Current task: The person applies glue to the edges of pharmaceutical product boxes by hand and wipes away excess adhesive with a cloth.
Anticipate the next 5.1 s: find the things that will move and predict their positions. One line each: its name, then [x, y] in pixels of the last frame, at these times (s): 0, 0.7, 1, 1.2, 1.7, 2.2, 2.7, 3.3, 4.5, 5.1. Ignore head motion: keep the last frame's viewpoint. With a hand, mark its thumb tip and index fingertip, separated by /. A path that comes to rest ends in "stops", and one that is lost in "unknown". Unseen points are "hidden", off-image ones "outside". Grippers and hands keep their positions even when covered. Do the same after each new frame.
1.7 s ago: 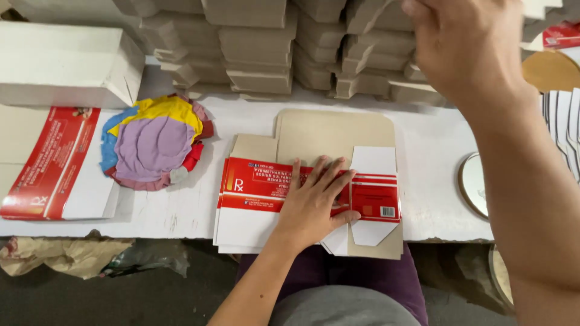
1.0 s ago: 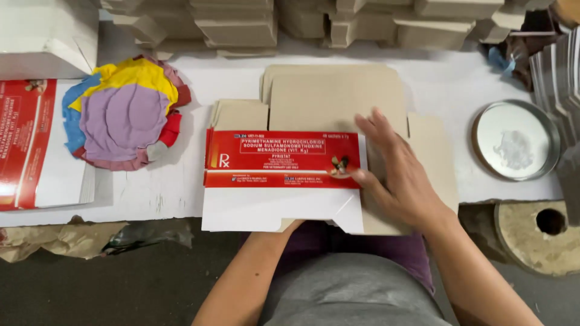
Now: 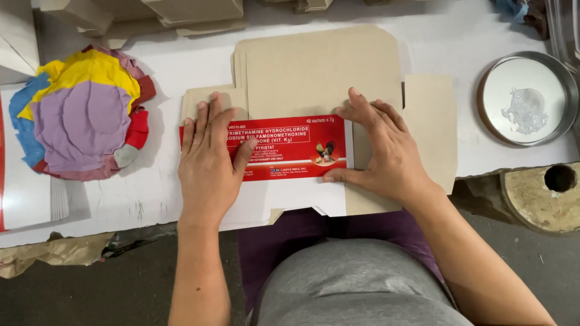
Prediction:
red and white medicine carton: [301, 132] [288, 149] [290, 143] [299, 138] [301, 137] [299, 136] [302, 137] [299, 139] [293, 141] [290, 145]
left hand: [255, 137]/[235, 113] [323, 128]/[309, 111] [325, 127]/[311, 107] [331, 126]/[317, 109] [331, 128]/[319, 111] [331, 127]/[318, 111] [331, 125]/[319, 112] [324, 126]/[318, 114] [341, 142]/[339, 107] [350, 177]/[336, 119]
right hand: [325, 185]/[356, 89] [489, 142]/[545, 103] [493, 145]/[535, 108] [503, 137]/[544, 106] [367, 141]/[350, 121] [374, 180]/[349, 161] [384, 193]/[352, 168] [456, 172]/[508, 113] [332, 186]/[369, 100] [361, 146]/[371, 83]

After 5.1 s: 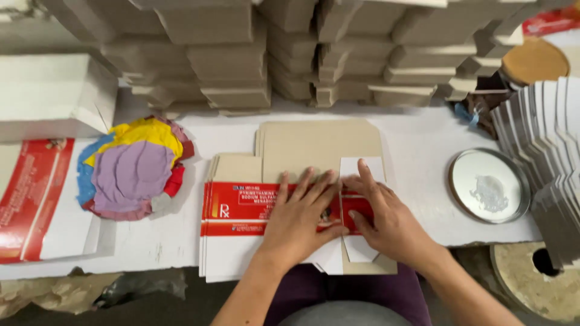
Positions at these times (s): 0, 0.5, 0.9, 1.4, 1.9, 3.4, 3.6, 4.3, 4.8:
red and white medicine carton: hidden [315, 7] [297, 188] [312, 192] [315, 187] [311, 197] [315, 190] stops
left hand: [349, 231]/[337, 182] [346, 235]/[328, 176] [322, 208]/[304, 164] [207, 170]/[202, 150] [272, 188]/[262, 169] [338, 183]/[328, 165] [341, 180]/[333, 166] stops
right hand: [358, 205]/[365, 157] [363, 30]/[349, 1] [356, 256]/[354, 215] [333, 225]/[357, 158] [334, 234]/[358, 160] [466, 201]/[496, 178] [453, 199]/[468, 176] [372, 203]/[354, 182] [380, 239]/[358, 213]

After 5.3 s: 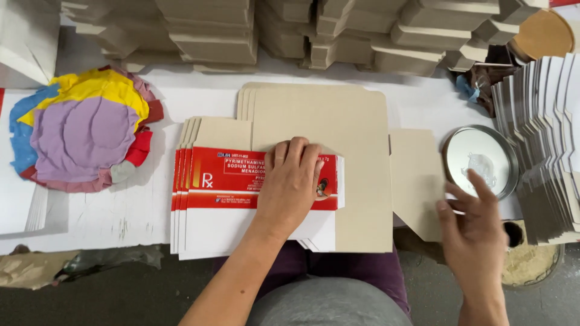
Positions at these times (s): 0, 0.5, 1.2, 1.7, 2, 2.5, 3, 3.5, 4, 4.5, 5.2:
multicolored patchwork cloth: [85, 129] [85, 129] [85, 129] [85, 129] [85, 129] [85, 129] [85, 129] [85, 129] [85, 129] [238, 162] [269, 193]
left hand: [323, 164]/[318, 150] [321, 167]/[317, 154] [330, 171]/[322, 149] [341, 210]/[331, 178] [275, 176]/[264, 155] [268, 173]/[232, 132] [302, 173]/[308, 144] [340, 198]/[332, 161] [269, 211]/[260, 208] [253, 191]/[265, 173] [318, 201]/[323, 173]
right hand: [441, 207]/[475, 174] [344, 188]/[354, 150] [323, 217]/[352, 148] [350, 184]/[354, 145] [319, 214]/[357, 146] [314, 221]/[354, 144] [327, 205]/[358, 144] [346, 187]/[357, 144] [345, 188]/[357, 146] [345, 189]/[356, 146] [346, 195]/[357, 148]

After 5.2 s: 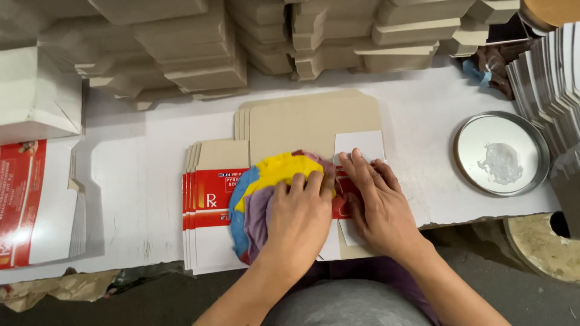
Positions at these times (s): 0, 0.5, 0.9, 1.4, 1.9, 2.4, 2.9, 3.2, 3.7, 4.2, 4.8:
multicolored patchwork cloth: [279, 204] [306, 252] [305, 224] [305, 185] [227, 221] [127, 173] stops
stack of folded red and white cartons: [288, 185] [288, 185] [288, 185] [288, 185] [288, 185] [294, 179] [289, 232] [294, 196] [335, 145] [320, 158] [293, 176]
red and white medicine carton: [294, 183] [294, 179] [294, 183] [289, 181] [296, 186] [299, 180] [291, 231] [302, 200] [338, 158] [325, 159] [297, 175]
left hand: [326, 207]/[328, 179] [303, 230]/[332, 206] [338, 223]/[330, 199] [332, 173]/[324, 155] [231, 206]/[231, 188] [228, 188]/[193, 163] [220, 271]/[195, 260] [208, 254]/[204, 235] [232, 210]/[191, 162] [240, 187]/[215, 171] [252, 183]/[202, 154]
right hand: [354, 198]/[357, 151] [352, 202]/[354, 152] [365, 202]/[358, 153] [363, 196]/[360, 148] [357, 193]/[363, 151] [358, 191]/[402, 139] [351, 216]/[386, 148] [390, 190]/[450, 117] [422, 159]/[426, 129] [405, 166]/[424, 143] [362, 167]/[410, 105]

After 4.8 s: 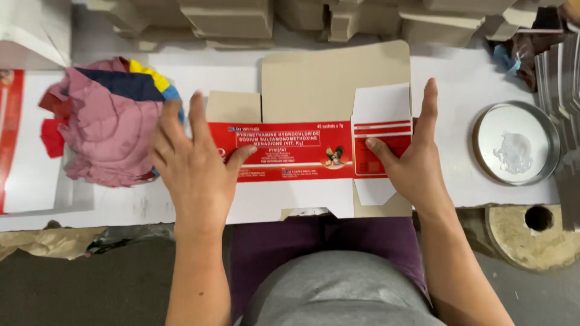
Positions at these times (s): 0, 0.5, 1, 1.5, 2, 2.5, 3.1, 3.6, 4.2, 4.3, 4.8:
red and white medicine carton: hidden hidden hidden outside [307, 117] [308, 132] [315, 128] [303, 143] [310, 137] [310, 134] [299, 131]
left hand: [255, 145]/[202, 104] [270, 138]/[254, 122] [272, 142]/[255, 114] [267, 132]/[253, 96] [107, 130]/[111, 104] [256, 137]/[237, 107] [281, 137]/[273, 98] [326, 129]/[317, 108] [329, 127]/[319, 105] [332, 128]/[324, 105] [330, 128]/[324, 106]
right hand: [372, 141]/[438, 81] [333, 173]/[384, 95] [338, 170]/[359, 105] outside [372, 192]/[355, 177] [340, 172]/[371, 100] [333, 187]/[371, 102] [483, 166]/[531, 140] [487, 166]/[519, 146] [479, 161]/[504, 140] [368, 141]/[353, 117]

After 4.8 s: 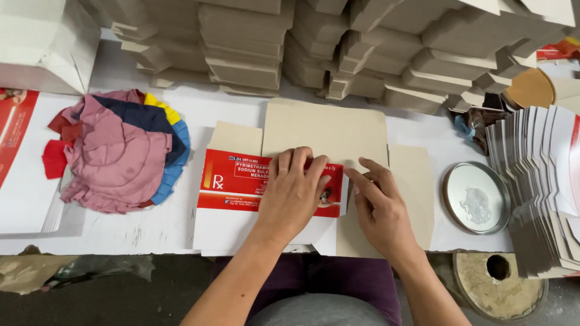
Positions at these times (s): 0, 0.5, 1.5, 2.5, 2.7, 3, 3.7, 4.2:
multicolored patchwork cloth: [118, 151] [118, 151] [118, 151] [118, 151] [118, 151] [118, 151] [129, 137] [286, 197]
left hand: [328, 178]/[322, 159] [326, 178]/[320, 161] [322, 177]/[317, 161] [321, 181]/[316, 163] [323, 181]/[316, 162] [322, 181]/[315, 162] [170, 142]/[164, 120] [328, 201]/[331, 163]
right hand: [360, 191]/[348, 170] [359, 231]/[343, 213] [397, 190]/[416, 157] [325, 221]/[359, 161] [318, 235]/[361, 161] [317, 234]/[358, 161] [346, 202]/[356, 164] [344, 204]/[355, 166]

